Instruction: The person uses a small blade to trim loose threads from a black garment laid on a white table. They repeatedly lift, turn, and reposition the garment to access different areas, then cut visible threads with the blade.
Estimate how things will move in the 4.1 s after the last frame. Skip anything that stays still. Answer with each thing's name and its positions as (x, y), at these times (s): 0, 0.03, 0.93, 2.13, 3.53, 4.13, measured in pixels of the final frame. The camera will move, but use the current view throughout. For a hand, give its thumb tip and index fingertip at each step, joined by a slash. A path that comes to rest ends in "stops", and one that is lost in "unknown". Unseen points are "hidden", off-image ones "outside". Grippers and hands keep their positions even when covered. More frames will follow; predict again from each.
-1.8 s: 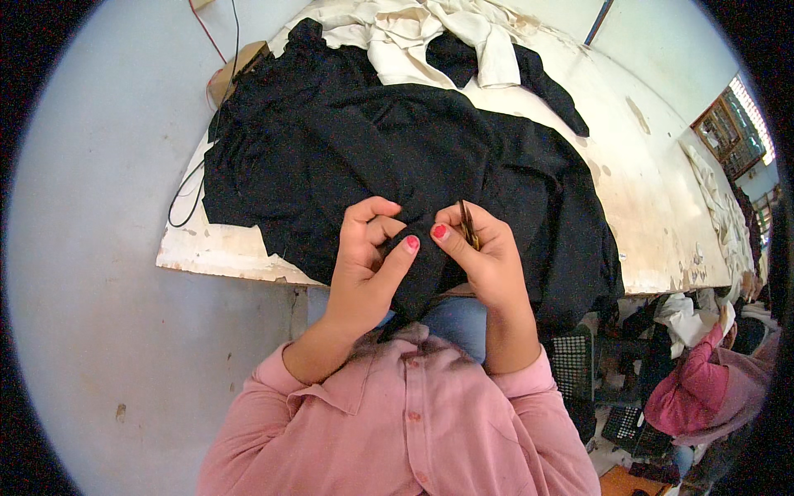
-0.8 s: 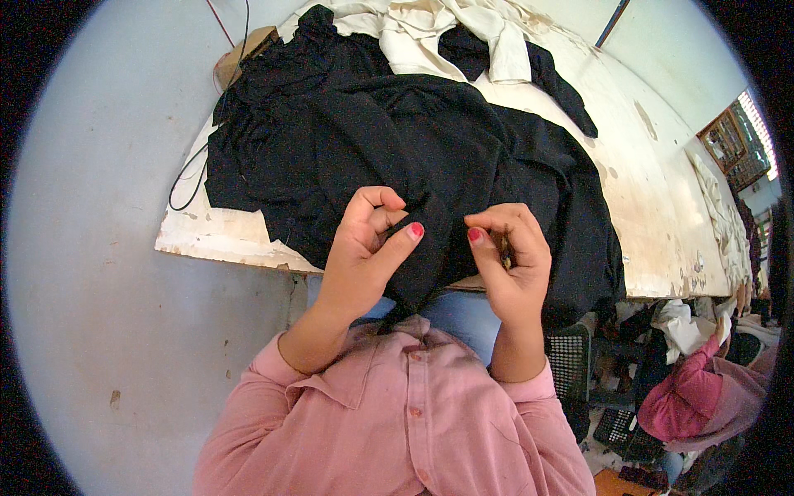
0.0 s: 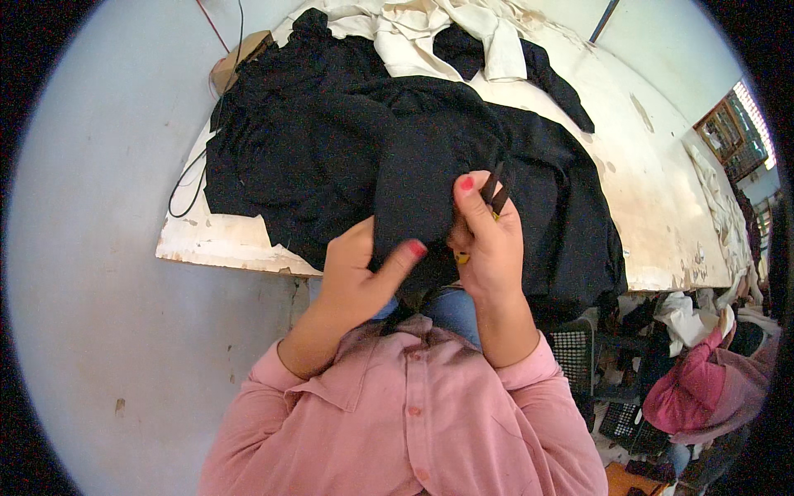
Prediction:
black long-sleeved shirt: (447, 167) (446, 166) (418, 168) (445, 131) (437, 127) (430, 121)
thread snips with yellow handle: (493, 202) (494, 200) (474, 218) (502, 150) (491, 172) (487, 170)
left hand: (400, 234)/(394, 202) (402, 238)/(403, 216) (342, 193)/(387, 185) (399, 108)/(442, 115) (432, 155)/(441, 174) (444, 164)/(430, 137)
right hand: (465, 176)/(458, 194) (469, 173)/(458, 190) (436, 202)/(437, 199) (467, 138)/(479, 124) (460, 158)/(467, 151) (451, 168)/(457, 140)

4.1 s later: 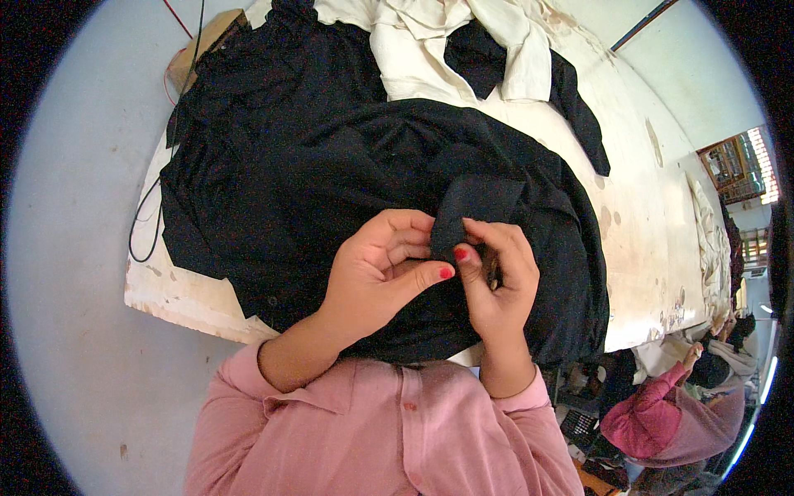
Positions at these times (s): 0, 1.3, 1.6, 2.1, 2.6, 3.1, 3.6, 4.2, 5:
black long-sleeved shirt: (434, 192) (447, 195) (449, 198) (443, 194) (458, 197) (452, 210) (437, 215) (439, 209) (442, 206)
thread snips with yellow handle: (491, 267) (493, 246) (458, 256) (450, 248) (484, 265) (518, 281) (478, 353) (458, 286) (458, 277)
left hand: (444, 263)/(431, 220) (437, 253)/(430, 250) (427, 246)/(431, 238) (431, 247)/(436, 241) (437, 263)/(438, 259) (435, 279)/(444, 289) (428, 282)/(425, 262) (424, 285)/(438, 272) (418, 271)/(430, 256)
right hand: (450, 252)/(463, 224) (461, 259)/(480, 224) (448, 271)/(466, 225) (451, 264)/(455, 232) (476, 246)/(497, 202) (488, 276)/(491, 232) (426, 344)/(433, 319) (446, 300)/(458, 256) (457, 288)/(463, 256)

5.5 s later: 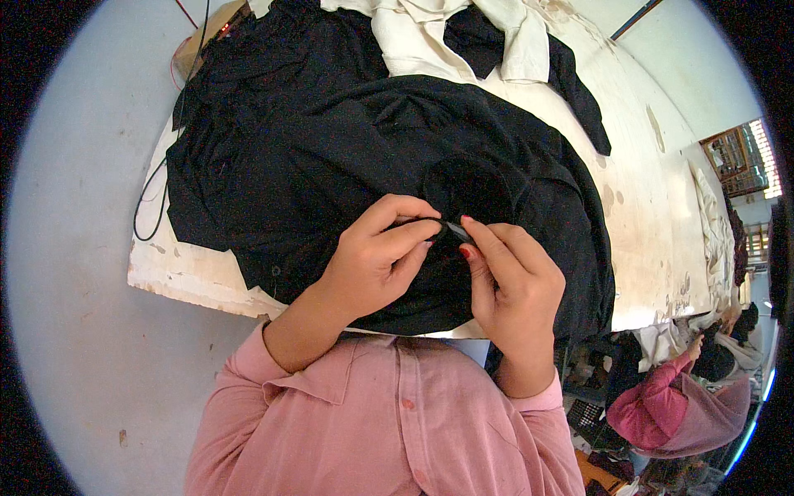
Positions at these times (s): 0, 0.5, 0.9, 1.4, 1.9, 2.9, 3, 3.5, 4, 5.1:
black long-sleeved shirt: (442, 174) (441, 174) (437, 178) (425, 178) (433, 179) (466, 184) (469, 180) (456, 167) (455, 166) (454, 181)
thread snips with yellow handle: (459, 233) (466, 252) (501, 231) (445, 234) (544, 247) (507, 252) (483, 236) (473, 219) (475, 215) (522, 237)
right hand: (466, 250)/(468, 221) (415, 276)/(480, 198) (468, 220)/(489, 189) (446, 249)/(450, 211) (491, 252)/(532, 205) (489, 255)/(517, 206) (473, 244)/(494, 200) (468, 228)/(482, 192) (474, 227)/(486, 194) (489, 228)/(517, 197)

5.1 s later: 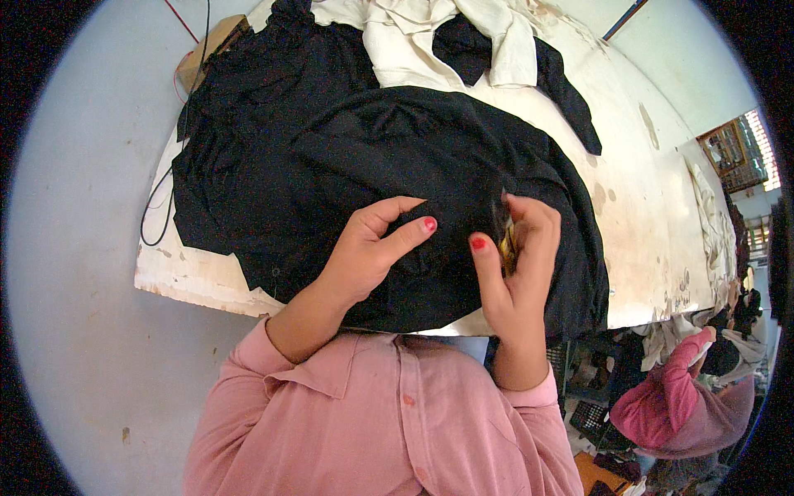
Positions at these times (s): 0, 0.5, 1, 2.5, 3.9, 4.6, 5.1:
black long-sleeved shirt: (440, 184) (439, 181) (437, 180) (432, 182) (447, 183) (443, 191) (449, 197)
thread snips with yellow handle: (505, 233) (466, 239) (466, 235) (455, 246) (497, 260) (459, 307) (452, 323)
left hand: (430, 225)/(439, 213) (427, 228)/(436, 223) (433, 231)/(435, 227) (424, 233)/(428, 238) (441, 272)/(429, 206) (415, 255)/(413, 226) (426, 264)/(422, 246)
right hand: (473, 226)/(498, 195) (460, 243)/(468, 216) (461, 241)/(467, 212) (456, 256)/(454, 229) (477, 252)/(483, 213) (459, 282)/(453, 253) (430, 305)/(437, 268)

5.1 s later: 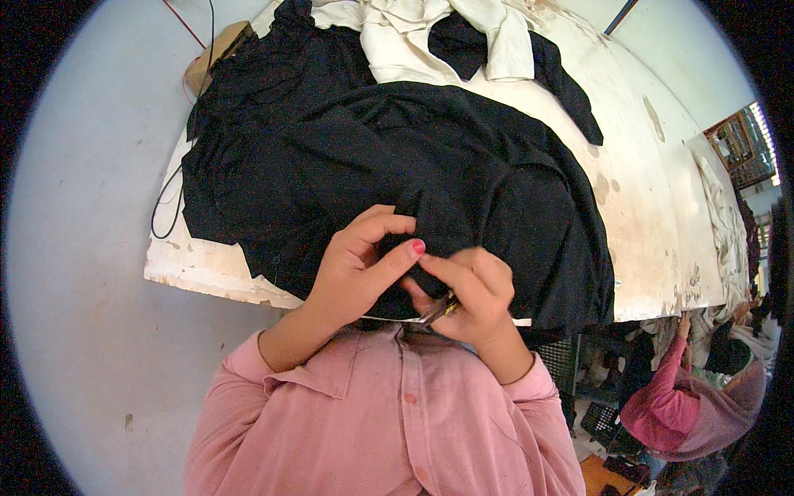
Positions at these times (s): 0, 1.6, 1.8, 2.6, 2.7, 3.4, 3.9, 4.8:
thread snips with yellow handle: (444, 306) (455, 281) (466, 272) (468, 265) (458, 266) (446, 264) (449, 261) (462, 263)
left hand: (420, 248)/(416, 232) (420, 256)/(427, 221) (415, 244)/(405, 198) (423, 241)/(425, 218) (423, 240)/(425, 218) (408, 249)/(416, 231) (408, 256)/(420, 239) (421, 261)/(441, 237)
right hand: (423, 289)/(428, 250) (435, 279)/(440, 235) (451, 256)/(454, 226) (436, 255)/(448, 222) (437, 255)/(445, 222) (442, 268)/(432, 230) (449, 259)/(436, 232) (446, 258)/(441, 228)

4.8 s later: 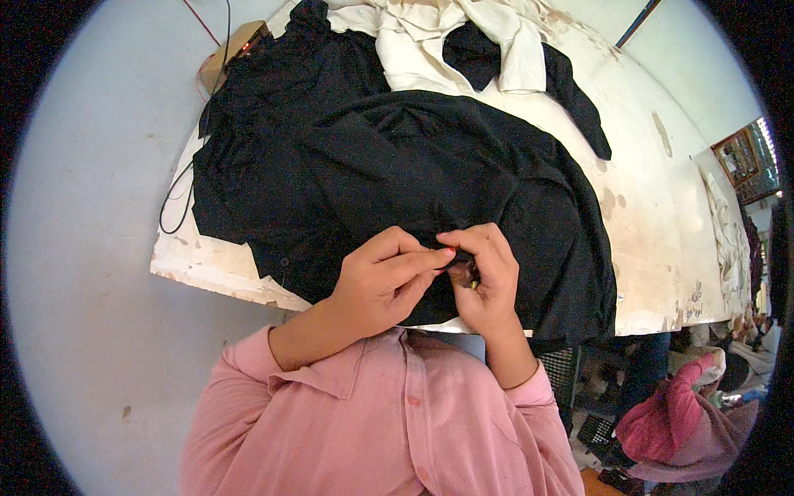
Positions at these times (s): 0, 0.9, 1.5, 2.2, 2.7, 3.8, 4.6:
black long-sleeved shirt: (447, 192) (402, 230) (452, 226) (408, 152) (492, 52) (427, 62) outside
thread snips with yellow handle: (469, 273) (532, 275) (662, 277) (544, 254) (728, 206) (528, 89) hidden
left hand: (429, 268)/(450, 246) (95, 216)/(94, 204) (331, 171)/(336, 143) outside outside unknown
right hand: (453, 267)/(450, 237) (516, 264)/(558, 234) (644, 250)/(649, 244) (530, 261)/(545, 218) (718, 189)/(704, 185) (481, 104)/(507, 69) unknown

